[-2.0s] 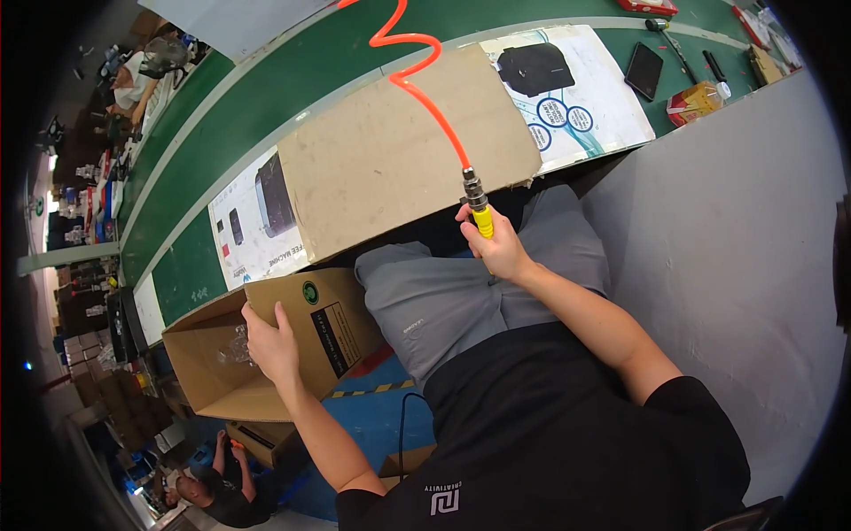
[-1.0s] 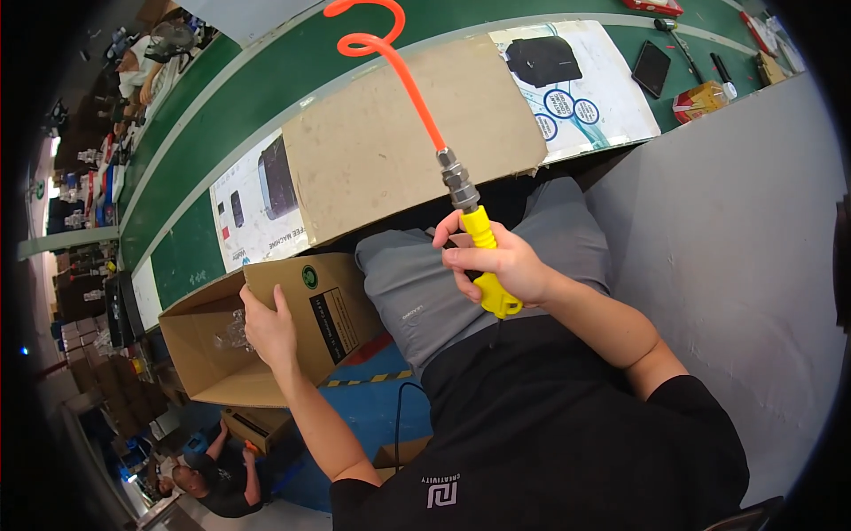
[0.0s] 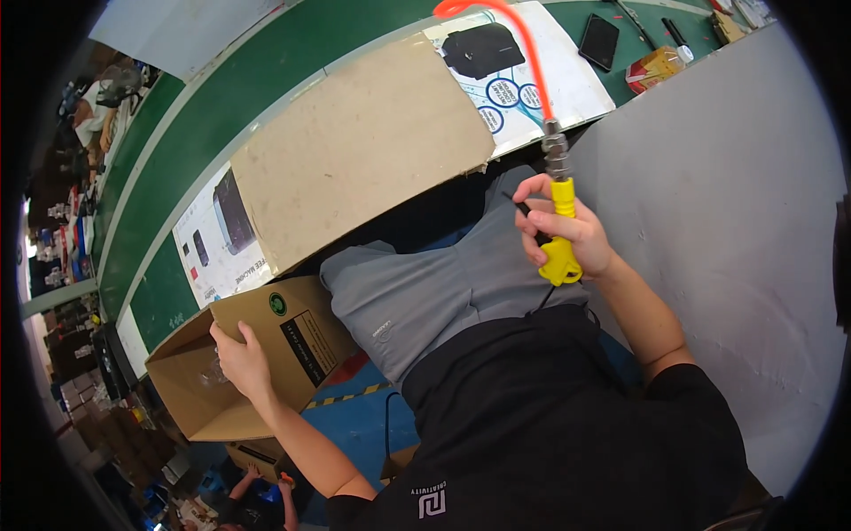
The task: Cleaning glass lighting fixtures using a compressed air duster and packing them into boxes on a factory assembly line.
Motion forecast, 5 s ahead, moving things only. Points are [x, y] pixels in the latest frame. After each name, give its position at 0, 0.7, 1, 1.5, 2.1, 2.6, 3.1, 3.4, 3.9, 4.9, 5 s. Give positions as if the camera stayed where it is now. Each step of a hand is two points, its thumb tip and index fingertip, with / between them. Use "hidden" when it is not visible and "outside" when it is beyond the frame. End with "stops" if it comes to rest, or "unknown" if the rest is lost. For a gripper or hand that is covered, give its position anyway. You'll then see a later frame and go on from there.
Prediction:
yellow air blow gun with orange coiled hose: [561, 232] [487, 225] [462, 211] [429, 190] [426, 192] [454, 186] [452, 190] [454, 189] [468, 182] stops
right hand: [535, 218]/[523, 199] [457, 225]/[455, 207] [436, 204]/[438, 192] [408, 182]/[412, 182] [405, 182]/[410, 184] [429, 177]/[434, 181] [428, 180]/[433, 184] [427, 182]/[432, 182] [439, 167]/[443, 170] stops

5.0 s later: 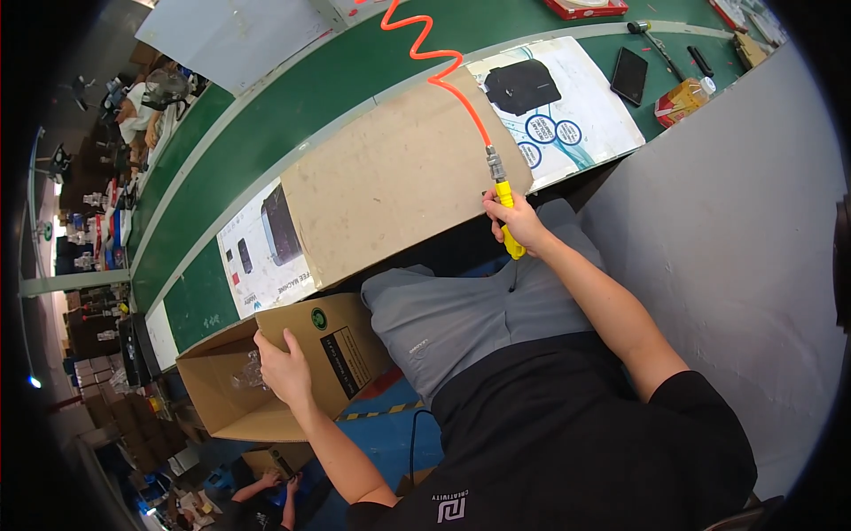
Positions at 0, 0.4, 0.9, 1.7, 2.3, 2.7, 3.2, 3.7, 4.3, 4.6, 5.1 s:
yellow air blow gun with orange coiled hose: [509, 216] [506, 216] [490, 228] [485, 236] [483, 239] [481, 239] [482, 240] [478, 238] [481, 241] stops
left hand: [284, 331]/[263, 330] [284, 332]/[262, 329] [284, 332]/[263, 331] [284, 332]/[263, 331] [285, 332]/[265, 331] [286, 332]/[266, 331] [275, 341]/[257, 333] [434, 298]/[430, 283] [446, 264]/[454, 262] stops
right hand: [485, 201]/[487, 203] [482, 202]/[484, 204] [464, 215]/[467, 215] [460, 228]/[465, 230] [460, 236]/[464, 235] [458, 238]/[462, 239] [459, 240]/[463, 242] stops

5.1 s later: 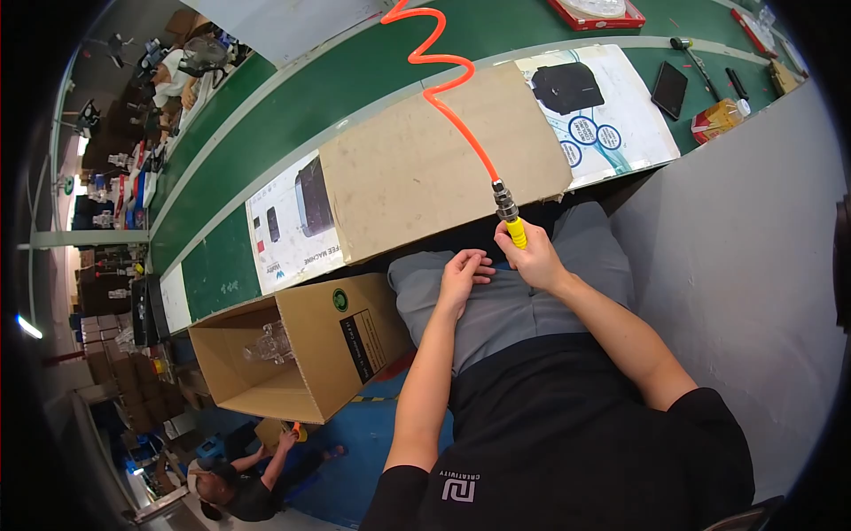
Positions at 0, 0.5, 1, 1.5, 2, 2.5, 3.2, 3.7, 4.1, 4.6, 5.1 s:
yellow air blow gun with orange coiled hose: [517, 236] [516, 236] [518, 236] [520, 239] [520, 218] [514, 239] [516, 238] [511, 240] [405, 191] [412, 189] [405, 195]
left hand: [478, 253]/[486, 252] [478, 253]/[486, 252] [478, 253]/[486, 253] [478, 254]/[486, 253] [475, 254]/[482, 253] [509, 281]/[506, 268] [493, 280]/[496, 278] [520, 260]/[484, 218] [421, 202]/[376, 190] [421, 196]/[385, 187] [413, 207]/[379, 197]
right hand: [497, 236]/[501, 239] [497, 235]/[501, 238] [500, 233]/[506, 210] [501, 235]/[508, 210] [495, 222]/[499, 190] [503, 246]/[486, 227] [503, 241]/[488, 220] [500, 234]/[489, 207] [505, 220]/[498, 208] [512, 210]/[500, 234] outside

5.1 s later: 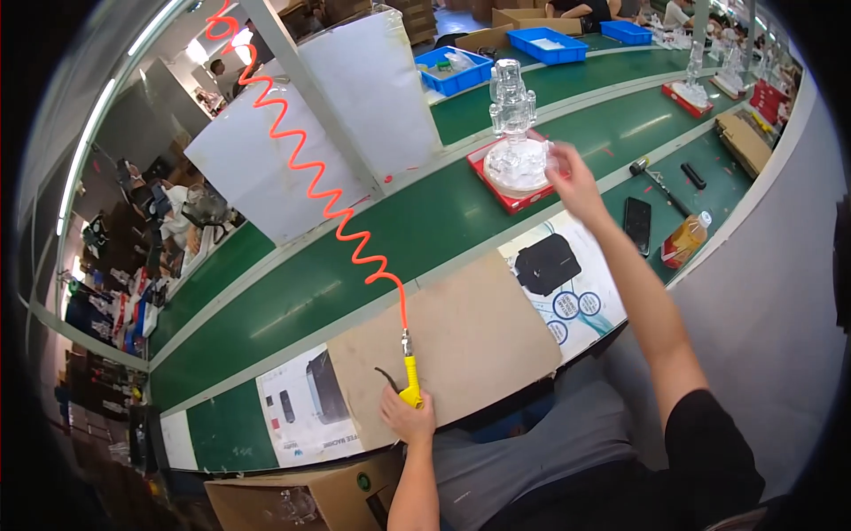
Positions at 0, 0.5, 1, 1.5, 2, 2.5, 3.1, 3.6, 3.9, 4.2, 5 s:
yellow air blow gun with orange coiled hose: [411, 384] [410, 389] [411, 385] [407, 376] [408, 378] [407, 379] [407, 379] [407, 380] [407, 380] [407, 378] [421, 289]
clear glass lighting fixture on red square base: [515, 146] [507, 146] [503, 147] [495, 262] [488, 295] stops
right hand: [539, 173]/[542, 151] [503, 91]/[499, 57] [491, 107]/[495, 80] [463, 167]/[479, 116] [561, 334]/[578, 306] [570, 342]/[574, 341] [589, 316]/[589, 318] [555, 331]/[559, 324] [600, 336]/[609, 333] [639, 396]/[644, 393] [445, 244]/[464, 161]

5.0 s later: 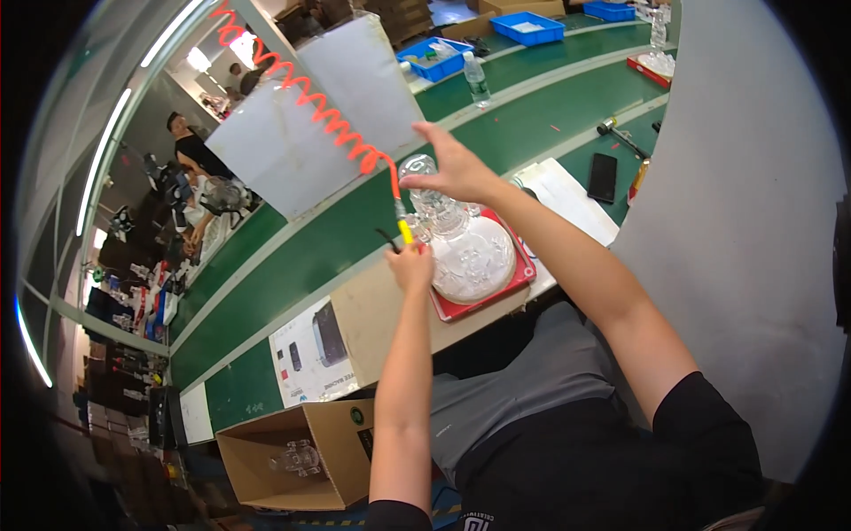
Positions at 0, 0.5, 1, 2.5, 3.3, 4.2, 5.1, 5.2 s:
yellow air blow gun with orange coiled hose: [407, 239] [408, 250] [422, 245] [426, 238] [422, 243] [403, 253] [495, 152] [444, 106]
left hand: [426, 245]/[417, 242] [430, 253]/[423, 246] [453, 256]/[436, 252] [454, 256]/[438, 249] [449, 259]/[434, 251] [429, 256]/[410, 253] [423, 218]/[386, 192] [434, 184]/[387, 151]
right hand: [404, 180]/[415, 122] [397, 186]/[410, 156] [395, 192]/[414, 155] [473, 280]/[485, 267] [481, 265]/[486, 246] [473, 254]/[480, 238] [456, 140]/[442, 99] [404, 93]/[396, 53]

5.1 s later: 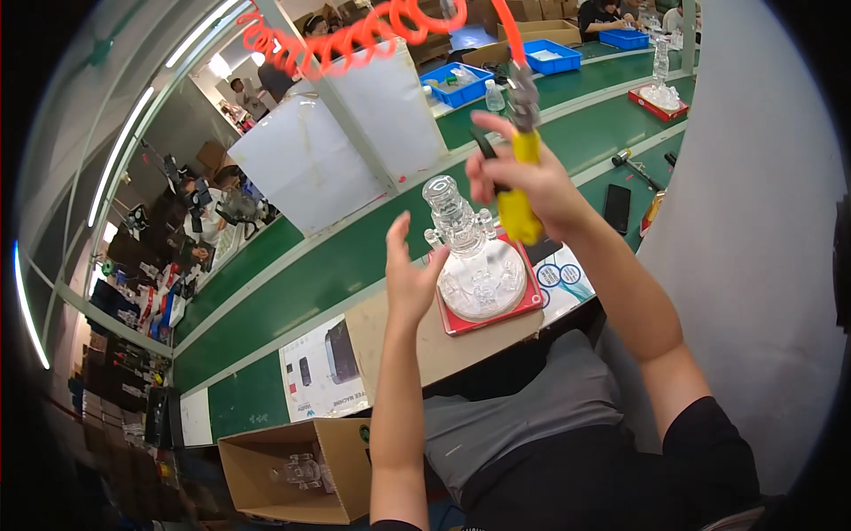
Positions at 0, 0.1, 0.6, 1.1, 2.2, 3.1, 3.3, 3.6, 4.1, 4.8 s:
yellow air blow gun with orange coiled hose: [521, 186] [475, 138] [451, 107] [467, 127] [503, 190] [503, 247] [494, 259] [492, 270] [511, 249] [522, 252]
left hand: [445, 245]/[409, 218] [456, 212]/[411, 176] [459, 201]/[424, 184] [460, 209]/[419, 182] [469, 262]/[415, 231] [478, 319]/[443, 300] [478, 320]/[444, 301] [479, 320]/[445, 300] [480, 321]/[444, 300] [479, 341]/[441, 310]
right hand: [486, 173]/[471, 130] [438, 123]/[429, 81] [420, 75]/[420, 54] [434, 97]/[432, 72] [480, 162]/[479, 134] [489, 225]/[495, 197] [480, 233]/[486, 206] [475, 246]/[479, 220] [496, 223]/[502, 197] [505, 231]/[509, 207]

